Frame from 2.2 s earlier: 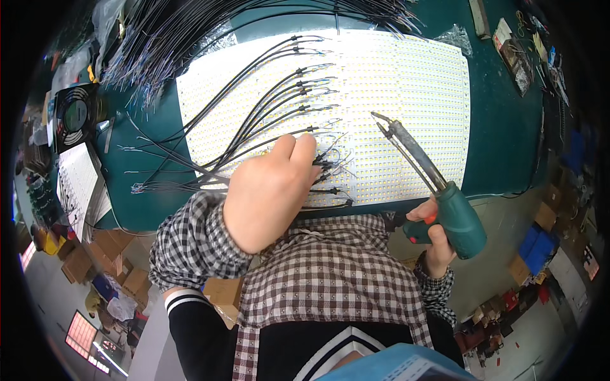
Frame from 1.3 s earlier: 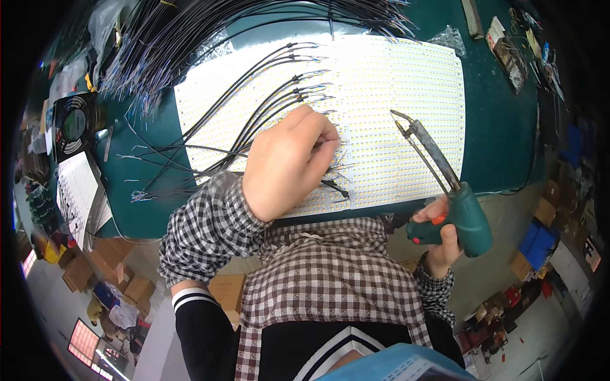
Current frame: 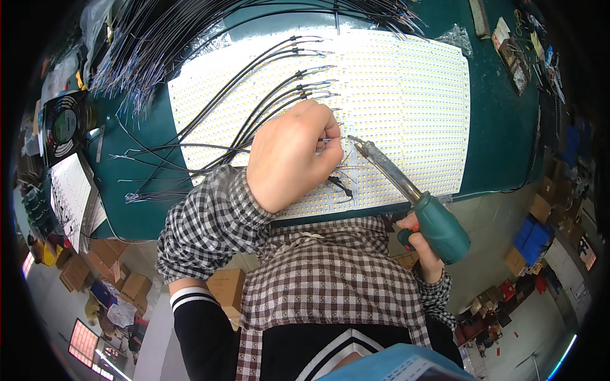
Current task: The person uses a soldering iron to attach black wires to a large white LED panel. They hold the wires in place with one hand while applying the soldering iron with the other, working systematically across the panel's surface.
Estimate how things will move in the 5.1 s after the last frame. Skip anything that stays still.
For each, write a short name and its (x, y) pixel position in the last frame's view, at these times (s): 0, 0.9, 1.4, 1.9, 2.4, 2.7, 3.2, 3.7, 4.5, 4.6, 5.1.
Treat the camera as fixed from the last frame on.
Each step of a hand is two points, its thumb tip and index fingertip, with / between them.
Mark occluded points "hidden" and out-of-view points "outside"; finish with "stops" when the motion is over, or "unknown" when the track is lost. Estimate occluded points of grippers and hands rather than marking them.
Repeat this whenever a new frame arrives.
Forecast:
green soldering iron: (422, 202) (441, 201) (425, 210) (421, 208) (427, 208) (431, 205) (451, 203) stops
bunch of black wires: (242, 133) (241, 141) (238, 141) (238, 140) (240, 138) (239, 138) (240, 147) (240, 145) stops
left hand: (330, 139)/(327, 135) (336, 146)/(330, 143) (331, 147)/(326, 143) (333, 145)/(326, 142) (330, 144)/(326, 139) (328, 146)/(326, 140) (311, 203)/(312, 197) (300, 200)/(306, 187) (322, 165)/(328, 158) (331, 161)/(333, 154) (333, 159)/(330, 156)
right hand: (399, 236)/(413, 204) (430, 240)/(421, 209) (405, 245)/(411, 220) (398, 245)/(404, 223) (402, 245)/(412, 214) (407, 241)/(414, 212) (438, 237)/(434, 200) (439, 237)/(433, 200) (442, 237)/(432, 206) (443, 238)/(431, 210) (438, 240)/(431, 204)

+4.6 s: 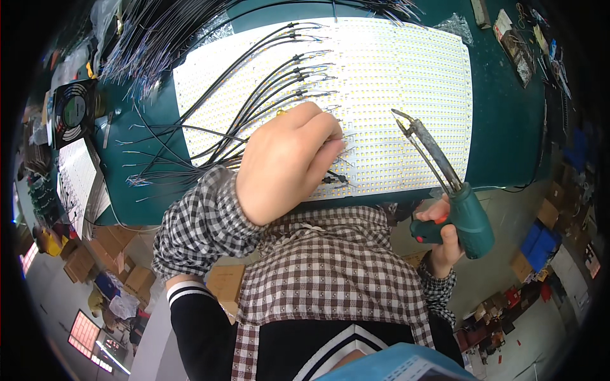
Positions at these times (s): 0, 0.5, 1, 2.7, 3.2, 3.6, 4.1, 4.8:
green soldering iron: (458, 192) (454, 194) (446, 196) (422, 204) (429, 206) (444, 197) (441, 186) (443, 191)
bunch of black wires: (240, 122) (239, 121) (239, 120) (240, 120) (240, 120) (240, 124) (233, 111) (234, 114)
left hand: (331, 141)/(332, 133) (334, 141)/(330, 137) (333, 137)/(331, 132) (332, 138)/(330, 135) (332, 145)/(330, 136) (314, 188)/(316, 179) (309, 135)/(313, 127) (323, 138)/(322, 132)
right hand: (446, 228)/(435, 200) (441, 230)/(436, 194) (434, 233)/(423, 205) (396, 238)/(410, 207) (405, 238)/(417, 208) (428, 235)/(426, 196) (426, 223)/(421, 189) (429, 228)/(424, 190)

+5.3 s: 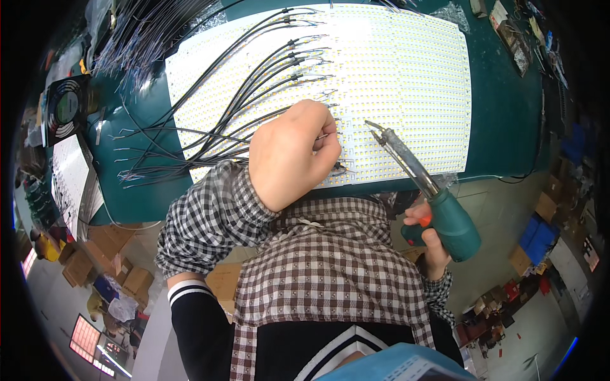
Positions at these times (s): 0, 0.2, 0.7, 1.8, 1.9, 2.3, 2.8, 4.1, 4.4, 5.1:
green soldering iron: (437, 197) (431, 201) (426, 204) (419, 203) (419, 204) (426, 205) (438, 188) (431, 201) (422, 206) (417, 207)
left hand: (328, 135)/(324, 134) (328, 139)/(327, 136) (329, 140)/(328, 140) (330, 143)/(328, 141) (330, 142)/(328, 140) (331, 144)/(328, 142) (308, 175)/(305, 168) (325, 141)/(323, 138) (326, 141)/(326, 139) unknown
right hand: (423, 232)/(421, 200) (407, 237)/(416, 206) (401, 239)/(407, 219) (394, 239)/(412, 202) (394, 239)/(411, 203) (404, 239)/(410, 216) (425, 223)/(419, 196) (411, 236)/(417, 201) (396, 240)/(408, 213) (391, 240)/(409, 205)

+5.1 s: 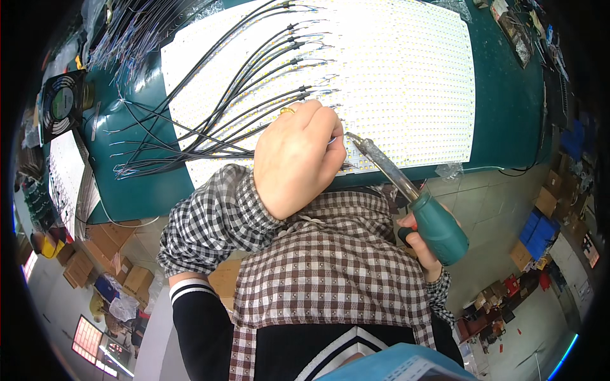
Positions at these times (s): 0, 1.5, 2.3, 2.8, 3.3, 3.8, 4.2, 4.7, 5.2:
green soldering iron: (420, 202) (440, 188) (445, 188) (438, 195) (419, 203) (417, 202) (414, 205) (427, 204) (442, 186)
right hand: (394, 235)/(412, 200) (425, 223)/(421, 192) (431, 221)/(421, 198) (418, 230)/(423, 194) (393, 237)/(409, 207) (392, 238)/(410, 203) (391, 239)/(409, 205) (402, 238)/(410, 211) (426, 224)/(421, 186)

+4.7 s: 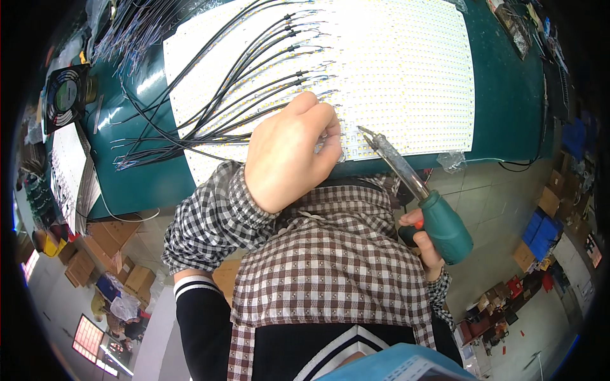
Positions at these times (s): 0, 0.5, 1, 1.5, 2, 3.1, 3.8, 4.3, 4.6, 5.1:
green soldering iron: (430, 199) (445, 180) (445, 186) (446, 190) (439, 200) (424, 202) (426, 205) (452, 188) (506, 130) (513, 92)
white LED panel: (332, 68) (332, 68) (332, 68) (332, 68) (332, 68) (332, 68) (332, 68) (332, 68) (332, 68) (315, 48)
left hand: (328, 136)/(326, 129) (320, 156)/(321, 143) (326, 142)/(321, 139) (327, 141)/(326, 137) (328, 141)/(329, 140) (331, 138)/(331, 136) (330, 140)/(330, 139) (323, 154)/(327, 138) (240, 142)/(208, 75) (217, 128)/(183, 81)
right hand: (405, 233)/(413, 206) (429, 218)/(424, 180) (430, 221)/(425, 184) (430, 226)/(424, 189) (427, 237)/(419, 204) (399, 237)/(412, 207) (400, 240)/(413, 209) (443, 226)/(432, 195) (511, 162)/(485, 132) (522, 115)/(496, 95)

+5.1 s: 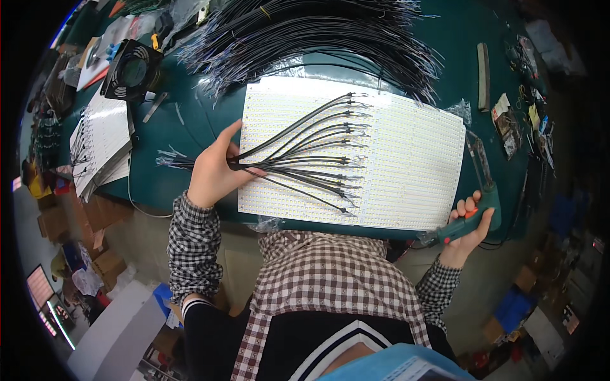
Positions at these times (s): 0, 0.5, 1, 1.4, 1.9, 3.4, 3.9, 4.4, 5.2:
green soldering iron: (489, 192) (490, 194) (484, 181) (483, 178) (483, 172) (497, 177) (495, 179) (500, 198) (500, 199)
white LED panel: (360, 156) (337, 178) (293, 178) (280, 182) (143, 202) (105, 130) stops
bunch of black wires: (281, 157) (254, 186) (225, 184) (212, 188) (90, 238) (80, 149) stops
handful of black wires: hidden hidden hidden hidden hidden (337, 28) (337, 28) (346, 24) outside
left hand: (259, 174)/(243, 124) (212, 204)/(194, 163) (218, 226)/(217, 225) (218, 218)/(204, 200) (105, 277)/(103, 267) (297, 169)/(271, 127) (328, 45)/(335, 25) (344, 42)/(354, 28) (365, 7)/(364, 12)
right hand: (492, 210)/(474, 194) (494, 212)/(477, 194) (489, 198)/(473, 180) (485, 193)/(470, 176) (487, 184)/(472, 171) (501, 191)/(486, 177) (498, 197)/(483, 181) (500, 214)/(488, 196) (500, 219)/(488, 202)

